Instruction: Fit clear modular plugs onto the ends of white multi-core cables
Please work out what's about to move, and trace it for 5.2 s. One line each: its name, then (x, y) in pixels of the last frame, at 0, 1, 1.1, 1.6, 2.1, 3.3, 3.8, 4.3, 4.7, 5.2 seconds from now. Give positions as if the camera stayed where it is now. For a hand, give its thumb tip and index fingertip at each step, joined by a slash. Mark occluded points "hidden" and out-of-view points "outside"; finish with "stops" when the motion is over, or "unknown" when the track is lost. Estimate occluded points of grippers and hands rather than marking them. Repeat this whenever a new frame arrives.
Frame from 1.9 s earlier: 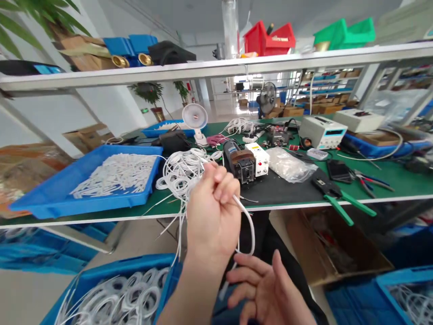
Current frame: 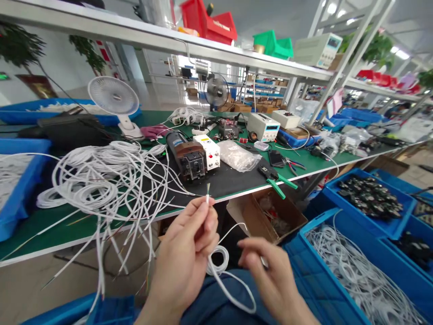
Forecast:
coiled white multi-core cable: (218, 262) (204, 247) (204, 250) (195, 254) (197, 259) (204, 258) (205, 258) (205, 259) (204, 259) (202, 260)
left hand: (213, 205)/(215, 207) (206, 217)/(209, 224) (206, 218)/(209, 226) (231, 232)/(235, 242) (238, 242)/(243, 249) (242, 256)/(246, 260) (240, 258)/(245, 266) (240, 259)/(243, 267) (239, 264)/(241, 267) (235, 263)/(239, 264)
right hand: (250, 253)/(244, 244) (271, 153)/(276, 150) (271, 152)/(277, 150) (243, 232)/(242, 235) (238, 242)/(238, 244) (248, 250)/(248, 248) (249, 251)/(248, 253) (249, 252)/(248, 258) (246, 253)/(245, 258) (247, 255)/(246, 242)

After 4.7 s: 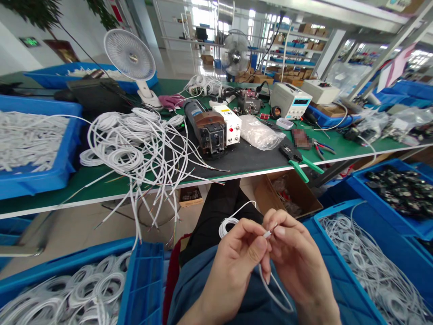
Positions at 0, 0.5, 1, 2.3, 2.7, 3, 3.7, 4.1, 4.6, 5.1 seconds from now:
right hand: (274, 229)/(273, 233) (273, 231)/(275, 218) (274, 232)/(271, 229) (268, 231)/(268, 236) (269, 232)/(268, 235) (272, 233)/(271, 232) (270, 235)/(268, 226) (269, 238)/(268, 237) (270, 241)/(265, 229) (270, 243)/(267, 237)

